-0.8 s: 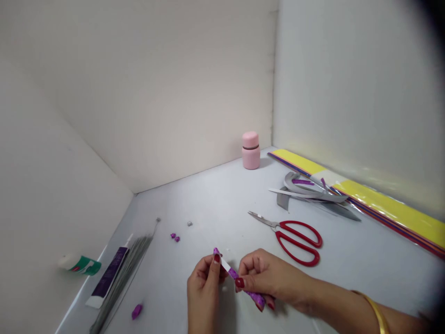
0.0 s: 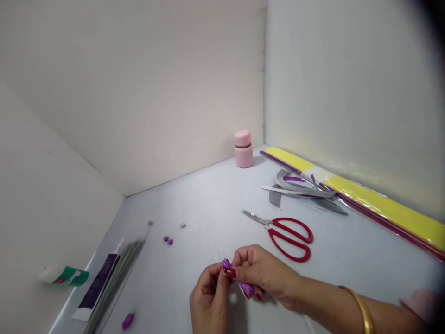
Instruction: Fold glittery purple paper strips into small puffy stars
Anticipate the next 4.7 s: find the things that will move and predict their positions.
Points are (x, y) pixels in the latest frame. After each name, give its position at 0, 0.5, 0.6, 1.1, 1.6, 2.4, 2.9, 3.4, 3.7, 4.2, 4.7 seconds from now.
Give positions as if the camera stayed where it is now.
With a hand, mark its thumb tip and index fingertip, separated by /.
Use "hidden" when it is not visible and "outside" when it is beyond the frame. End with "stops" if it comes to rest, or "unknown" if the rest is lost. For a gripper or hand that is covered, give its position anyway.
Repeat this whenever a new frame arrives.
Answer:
glittery purple paper strip: (234, 274) (231, 272) (232, 272) (235, 280) (236, 282) (231, 259) (234, 250) (234, 244) (233, 245) (232, 243) (234, 247)
left hand: (230, 266)/(229, 266) (231, 268)/(232, 268) (231, 269)/(231, 269) (229, 270)/(229, 268) (231, 269)/(236, 273) (237, 271)/(241, 281) (238, 273)/(246, 289) (242, 273)/(248, 290) (243, 275)/(246, 283) (245, 273)/(253, 285) (240, 270)/(249, 284)
right hand: (225, 269)/(236, 274) (227, 265)/(229, 255) (227, 264)/(229, 257) (226, 266)/(234, 274) (228, 259)/(231, 264) (229, 248)/(232, 253) (228, 252)/(240, 263) stops

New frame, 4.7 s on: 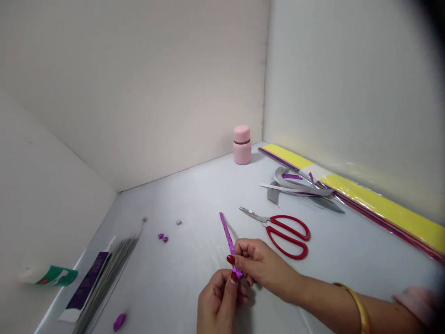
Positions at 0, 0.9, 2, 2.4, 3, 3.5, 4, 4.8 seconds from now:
glittery purple paper strip: (232, 247) (232, 243) (229, 244) (229, 245) (230, 245) (232, 242) (224, 241) (219, 246)
left hand: (238, 271)/(246, 284) (243, 278)/(248, 285) (234, 267)/(237, 271) (236, 271)/(238, 274) (230, 271)/(236, 281) (233, 273)/(240, 281) (232, 267)/(235, 272) (229, 267)/(223, 258)
right hand: (228, 253)/(239, 265) (227, 250)/(241, 264) (226, 257)/(237, 265) (227, 255)/(237, 264) (227, 254)/(236, 263) (229, 251)/(237, 261) (227, 260)/(232, 266) (225, 265)/(229, 272)

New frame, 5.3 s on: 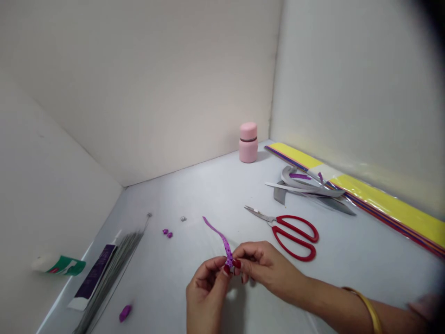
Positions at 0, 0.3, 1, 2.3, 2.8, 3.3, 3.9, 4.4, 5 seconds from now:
glittery purple paper strip: (225, 244) (231, 243) (236, 242) (221, 246) (214, 250) (212, 249) (212, 251) (209, 256) (209, 257)
left hand: (233, 265)/(229, 260) (231, 264)/(227, 258) (235, 267)/(226, 256) (228, 261)/(230, 266) (222, 260)/(225, 266) (223, 260)/(224, 265) (224, 261)/(226, 259) (233, 264)/(236, 276) (231, 263)/(236, 270)
right hand: (231, 264)/(234, 273) (231, 265)/(233, 274) (231, 264)/(237, 267) (227, 273)/(230, 281) (228, 272)/(231, 279) (226, 281)/(231, 278) (232, 279)/(236, 282) (237, 283)/(237, 285) (229, 267)/(238, 282)

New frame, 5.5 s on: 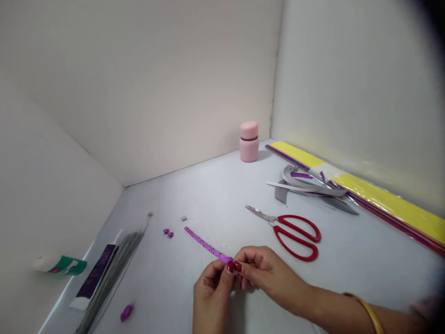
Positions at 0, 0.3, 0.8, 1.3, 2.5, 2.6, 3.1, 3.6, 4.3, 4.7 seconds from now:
glittery purple paper strip: (212, 250) (216, 250) (215, 253) (218, 248) (218, 247) (219, 244) (222, 242) (222, 246) (236, 267) (237, 267)
left hand: (232, 262)/(236, 272) (233, 264)/(237, 279) (232, 260)/(239, 276) (242, 268)/(240, 262) (233, 263)/(228, 260) (234, 264)/(225, 256) (230, 260)/(233, 265) (236, 265)/(235, 272) stops
right hand: (230, 265)/(236, 277) (232, 262)/(239, 277) (232, 259)/(239, 270) (234, 256)/(241, 266) (233, 264)/(238, 270) (233, 265)/(238, 273) (233, 261)/(238, 269) (241, 255)/(232, 252) (235, 271)/(231, 277) (233, 269)/(235, 278)

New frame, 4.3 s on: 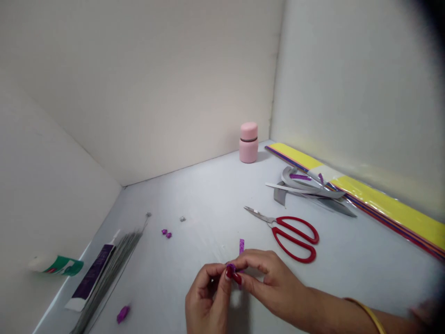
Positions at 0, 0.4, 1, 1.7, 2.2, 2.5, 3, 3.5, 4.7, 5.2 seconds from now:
left hand: (234, 269)/(232, 272) (233, 268)/(233, 270) (224, 260)/(227, 266) (231, 263)/(232, 265) (229, 264)/(231, 266) (223, 268)/(229, 264) (228, 273)/(234, 260) (228, 266)/(234, 260) (229, 261)/(229, 256) (227, 266)/(229, 262)
right hand: (233, 272)/(229, 278) (231, 270)/(233, 280) (227, 273)/(231, 278) (229, 269)/(234, 283) (227, 264)/(234, 277) (227, 269)/(232, 276) (230, 263)/(230, 276) stops

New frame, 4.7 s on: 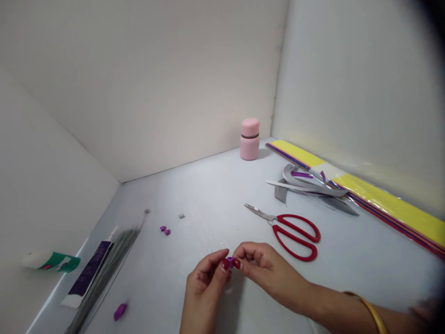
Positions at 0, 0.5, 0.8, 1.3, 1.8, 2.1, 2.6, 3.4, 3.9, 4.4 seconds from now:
left hand: (228, 260)/(228, 254) (227, 265)/(229, 261) (227, 271)/(236, 264) (231, 263)/(233, 264) (228, 264)/(232, 265) (226, 268)/(231, 265) (224, 268)/(228, 257) (231, 265)/(228, 257) (229, 263)/(226, 253) (227, 260)/(227, 259)

